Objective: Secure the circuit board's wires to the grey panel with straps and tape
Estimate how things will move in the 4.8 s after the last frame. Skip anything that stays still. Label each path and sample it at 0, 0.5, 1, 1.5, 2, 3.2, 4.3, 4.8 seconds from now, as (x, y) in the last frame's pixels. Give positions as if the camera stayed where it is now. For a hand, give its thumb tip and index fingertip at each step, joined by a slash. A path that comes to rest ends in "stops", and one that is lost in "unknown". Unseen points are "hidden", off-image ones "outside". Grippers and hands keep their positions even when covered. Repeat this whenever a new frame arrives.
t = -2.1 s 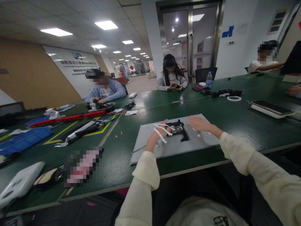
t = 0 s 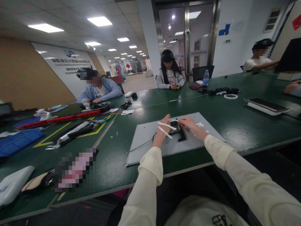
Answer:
white tape strip: (167, 126) (170, 126) (171, 126) (171, 126) (169, 125) (170, 119) (182, 130) (183, 133)
white tape strip: (165, 132) (167, 132) (168, 132) (168, 131) (166, 132) (158, 129) (169, 143) (169, 145)
left hand: (168, 121)/(170, 115) (174, 123)/(176, 121) (175, 123)/(176, 122) (174, 123)/(175, 121) (173, 121)/(173, 116) (161, 112)/(167, 115) (177, 134)/(175, 137) (174, 135)/(172, 136)
right hand: (177, 121)/(179, 123) (179, 122)/(179, 125) (182, 124)/(180, 122) (183, 126)/(182, 120) (181, 122)/(179, 118) (178, 119)/(179, 124) (187, 131)/(190, 134) (191, 130)/(192, 130)

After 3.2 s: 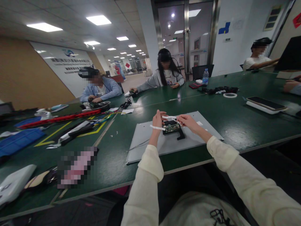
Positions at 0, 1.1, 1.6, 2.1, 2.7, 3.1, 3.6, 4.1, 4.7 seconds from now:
white tape strip: (169, 117) (181, 128) (182, 131) (180, 133) stops
white tape strip: (158, 128) (168, 141) (168, 143) (165, 141) (162, 126) (154, 131) (154, 135) stops
left hand: (160, 111)/(166, 114) (176, 133)/(174, 135) (173, 134)/(171, 135) (172, 131)/(171, 134) (154, 129)/(153, 130) (155, 139)/(151, 133) (152, 139)/(152, 132) (151, 140)/(153, 132) (153, 138)/(153, 131)
right hand: (177, 118)/(178, 122) (186, 129)/(189, 132) (190, 129)/(191, 129) (176, 136)/(175, 136) (167, 129)/(169, 128) (158, 133)/(154, 131) (157, 135)/(154, 134) (156, 139)/(154, 139) (157, 139)/(156, 142)

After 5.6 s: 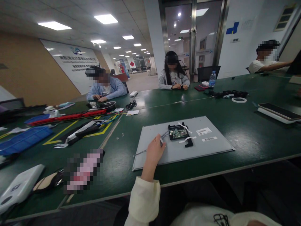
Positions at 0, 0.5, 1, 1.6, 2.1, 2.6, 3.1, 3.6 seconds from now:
grey metal panel: (179, 141) (179, 141) (179, 141) (179, 141) (183, 139) (200, 130) (220, 125) (230, 123)
circuit board in black bracket with wires: (178, 132) (178, 132) (178, 132) (178, 132) (181, 132) (194, 122) (215, 116) (224, 115)
white tape strip: (183, 126) (183, 126) (183, 126) (183, 126) (186, 127) (203, 120) (225, 118) (233, 119)
white tape strip: (161, 140) (163, 141) (163, 140) (162, 141) (164, 141) (178, 124) (200, 114) (209, 111)
left hand: (164, 143)/(162, 136) (165, 143)/(162, 136) (165, 144)/(162, 135) (161, 142)/(159, 134) (159, 141)/(160, 137) (158, 141)/(159, 144) stops

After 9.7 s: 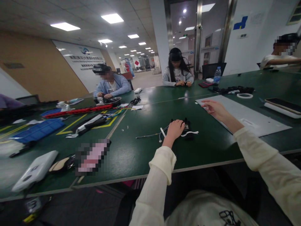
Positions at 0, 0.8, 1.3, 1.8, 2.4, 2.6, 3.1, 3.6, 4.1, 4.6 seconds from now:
grey metal panel: (238, 114) (238, 114) (238, 114) (239, 115) (233, 115) (224, 116) (200, 124) (182, 134) stops
circuit board in black bracket with wires: (181, 128) (182, 129) (181, 128) (181, 128) (179, 123) (178, 120) (178, 116) (181, 120) (182, 124) (183, 125)
white tape strip: (206, 105) (169, 130) (172, 132) (171, 132) (168, 130) (167, 128) (167, 126) (171, 128) (172, 131) (172, 132)
white tape strip: (190, 132) (191, 132) (191, 132) (191, 132) (189, 127) (188, 124) (189, 121) (191, 126) (192, 130) (191, 129)
left hand: (184, 123)/(184, 123) (183, 126)/(184, 124) (186, 124)/(182, 124) (189, 130)/(182, 124) (186, 124)/(179, 121) (185, 121)/(178, 118) (184, 119)/(177, 114) (188, 122)/(181, 119) (189, 126)/(182, 122) (190, 128)/(182, 124)
right hand: (203, 105)/(201, 104) (174, 130)/(174, 120) (207, 113)/(211, 108) (213, 115)/(216, 114) (209, 119)/(206, 115) (204, 123)/(200, 119) (195, 139)/(186, 135) (200, 156)/(186, 155) (202, 152)/(190, 150) (194, 124)/(194, 128)

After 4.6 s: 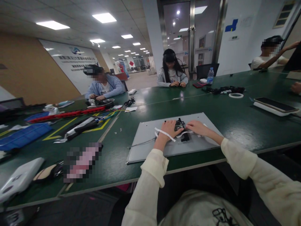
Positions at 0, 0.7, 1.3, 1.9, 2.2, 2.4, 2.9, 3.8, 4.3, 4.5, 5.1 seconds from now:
white tape strip: (184, 130) (184, 131) (184, 131) (184, 129) (181, 129) (186, 125) (186, 124) (186, 130) stops
left hand: (183, 129)/(176, 126) (183, 130)/(176, 125) (182, 130)/(175, 125) (181, 129)/(175, 125) (176, 119)/(178, 123) (182, 123)/(180, 130) (180, 125)/(181, 128) (181, 131)/(178, 135) (180, 132)/(178, 135) stops
right hand: (187, 125)/(188, 129) (186, 129)/(187, 132) (186, 129)/(186, 132) (187, 127)/(188, 130) (187, 126)/(188, 129) (187, 125)/(187, 128) (190, 122)/(188, 122) (190, 128)/(188, 128) (190, 130)/(187, 129) stops

